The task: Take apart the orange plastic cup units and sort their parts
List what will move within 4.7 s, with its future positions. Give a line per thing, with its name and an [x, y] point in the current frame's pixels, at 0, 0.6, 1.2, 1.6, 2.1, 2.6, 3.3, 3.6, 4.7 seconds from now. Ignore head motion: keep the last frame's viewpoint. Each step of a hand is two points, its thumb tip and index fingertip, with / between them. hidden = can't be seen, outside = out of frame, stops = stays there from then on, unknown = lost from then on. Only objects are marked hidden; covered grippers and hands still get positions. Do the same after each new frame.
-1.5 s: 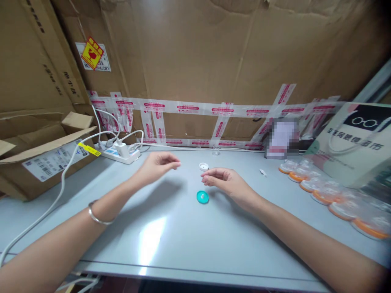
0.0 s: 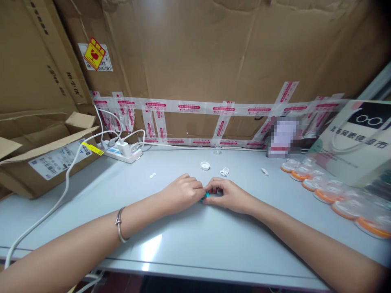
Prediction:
teal plastic disc: [206, 195] [205, 196] [204, 196] [202, 195] [206, 196] [205, 196] [205, 186] [212, 173] [186, 163]
tiny white gear: [151, 176] [151, 176] [151, 176] [151, 176] [151, 176] [153, 175] [166, 178] [170, 179] [170, 179]
small white gear wheel: hidden hidden hidden hidden hidden hidden [204, 196] [203, 196] [155, 158]
left hand: [203, 195]/[199, 195] [202, 194]/[201, 196] [201, 191]/[203, 194] [171, 165]/[174, 166] [142, 169]/[143, 171] [152, 178]/[155, 174] [188, 180]/[190, 177] [202, 195]/[205, 192] [161, 158]/[162, 159]
right hand: [204, 201]/[203, 196] [203, 201]/[201, 196] [204, 202]/[202, 196] [205, 202]/[200, 193] [208, 202]/[206, 193] [208, 203]/[205, 193] [207, 190]/[203, 184] [215, 172]/[211, 173] [188, 167]/[184, 160]

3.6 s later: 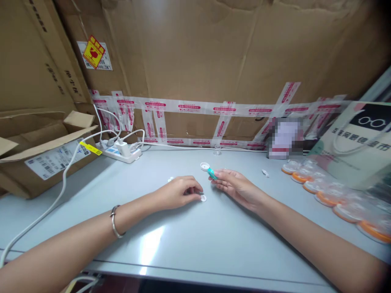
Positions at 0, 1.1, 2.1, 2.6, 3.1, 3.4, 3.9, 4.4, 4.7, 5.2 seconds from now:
teal plastic disc: [212, 174] [186, 163] stops
small white gear wheel: [203, 198] [154, 159] [161, 163] hidden hidden hidden [162, 164] stops
orange plastic disc: [374, 233] [374, 233] hidden hidden hidden [225, 198] [209, 192] [211, 193] [207, 192] [210, 196]
clear plastic cup: hidden hidden hidden hidden hidden [228, 189] [211, 186] [214, 187] [211, 187] [216, 190]
left hand: [202, 197]/[204, 194] [160, 159]/[161, 160] [160, 163]/[162, 163] [163, 157]/[165, 155] [165, 157]/[168, 155] [175, 164]/[179, 159] [209, 206]/[208, 189] [215, 200]/[210, 192] [211, 200]/[210, 194] [215, 207]/[213, 204]
right hand: [215, 174]/[211, 174] [187, 167]/[183, 161] [281, 144]/[275, 141] unknown

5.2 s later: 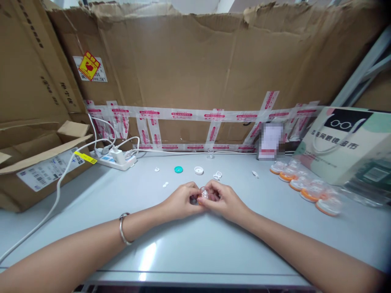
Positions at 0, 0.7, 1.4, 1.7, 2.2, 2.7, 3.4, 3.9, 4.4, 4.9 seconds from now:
clear plastic cup: [205, 192] [222, 157] [219, 157] stops
white plastic holder stem: hidden [205, 197] [202, 196] [204, 196] [218, 173] [206, 177] [203, 181] [204, 186] [203, 186] [201, 190]
left hand: [207, 208]/[205, 206] [207, 212]/[205, 206] [200, 212]/[206, 205] [202, 210]/[206, 201] [207, 211]/[206, 200] [204, 193]/[203, 174] [199, 185]/[205, 179] [199, 190]/[208, 187] [200, 190]/[208, 185] [200, 194]/[204, 189]
right hand: [200, 199]/[206, 196] [220, 155]/[224, 156] [216, 157]/[218, 157] [203, 201]/[202, 193] [211, 178]/[210, 180] [199, 182]/[209, 182] [206, 180]/[202, 186] [206, 186]/[197, 184] [204, 184]/[197, 184] [202, 191]/[202, 193]

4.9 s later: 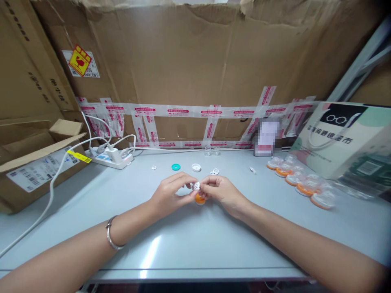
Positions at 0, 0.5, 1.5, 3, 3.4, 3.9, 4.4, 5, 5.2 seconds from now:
white plastic holder stem: [197, 186] [196, 185] [184, 171] [193, 180] [196, 183] [197, 184] [196, 182] [185, 171] [187, 171]
white perforated basket flap: [199, 186] [200, 185] [223, 169] stops
white perforated basket flap: hidden hidden [185, 168] [196, 179] [199, 182] [200, 183] [199, 182] [226, 175] [224, 174]
left hand: [196, 190]/[200, 185] [195, 188]/[198, 183] [187, 173]/[190, 164] [193, 183]/[198, 176] [192, 186]/[200, 180] [192, 187]/[201, 183] [191, 188]/[200, 185] [188, 173]/[192, 174] [189, 174]/[191, 172]
right hand: [198, 187]/[199, 189] [202, 187]/[204, 188] [221, 168]/[227, 169] [198, 179]/[197, 181] [200, 182]/[194, 182] [201, 182]/[194, 180] [198, 181]/[195, 182] [225, 174]/[227, 174] [221, 171]/[225, 171]

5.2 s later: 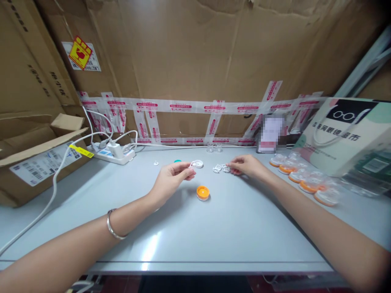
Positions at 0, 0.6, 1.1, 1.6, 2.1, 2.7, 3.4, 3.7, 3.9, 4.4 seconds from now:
orange plastic disc: [203, 192] [203, 192] [203, 193] [203, 192] [203, 190] [203, 171] [202, 168] stops
white plastic holder stem: [192, 165] [205, 172] [256, 163] [256, 165] stops
left hand: [193, 169]/[195, 167] [201, 176]/[201, 172] [204, 195]/[203, 183] [205, 201]/[202, 188] [204, 198]/[201, 192] [202, 199]/[201, 193] [201, 197]/[203, 187] [200, 193]/[202, 194] [201, 194]/[200, 195] [200, 198]/[196, 199]
right hand: [225, 166]/[229, 168] [210, 167]/[208, 170] [255, 161]/[257, 162] [232, 165]/[233, 165] [205, 197]/[203, 189] [203, 175]/[203, 171] [210, 192]/[204, 182] [206, 199]/[200, 191] [202, 201]/[203, 192] [200, 201]/[204, 194]

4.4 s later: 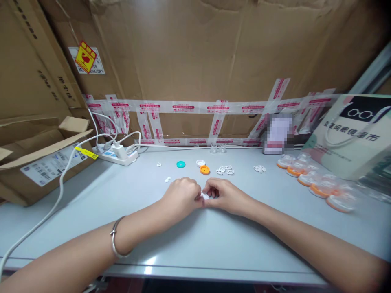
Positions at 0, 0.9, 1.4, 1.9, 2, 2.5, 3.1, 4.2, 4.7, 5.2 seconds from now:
tiny white gear: [201, 195] [167, 176] [164, 178] stops
tiny white gear: hidden hidden hidden hidden hidden [204, 195] [205, 183] [162, 181] stops
left hand: [203, 202]/[198, 203] [162, 178]/[161, 181] [163, 176]/[165, 180] [205, 206]/[203, 194] [205, 202]/[203, 194] [205, 203]/[204, 195] [204, 188]/[204, 182] [163, 180]/[162, 179] [201, 194]/[201, 194] [199, 193]/[195, 196]
right hand: [202, 204]/[207, 197] [202, 205]/[206, 196] [203, 206]/[204, 196] [203, 205]/[203, 193] [204, 203]/[204, 195] [206, 199]/[205, 197] [204, 182]/[206, 182] [206, 205]/[203, 193] [201, 201]/[203, 196] [204, 199]/[205, 196]

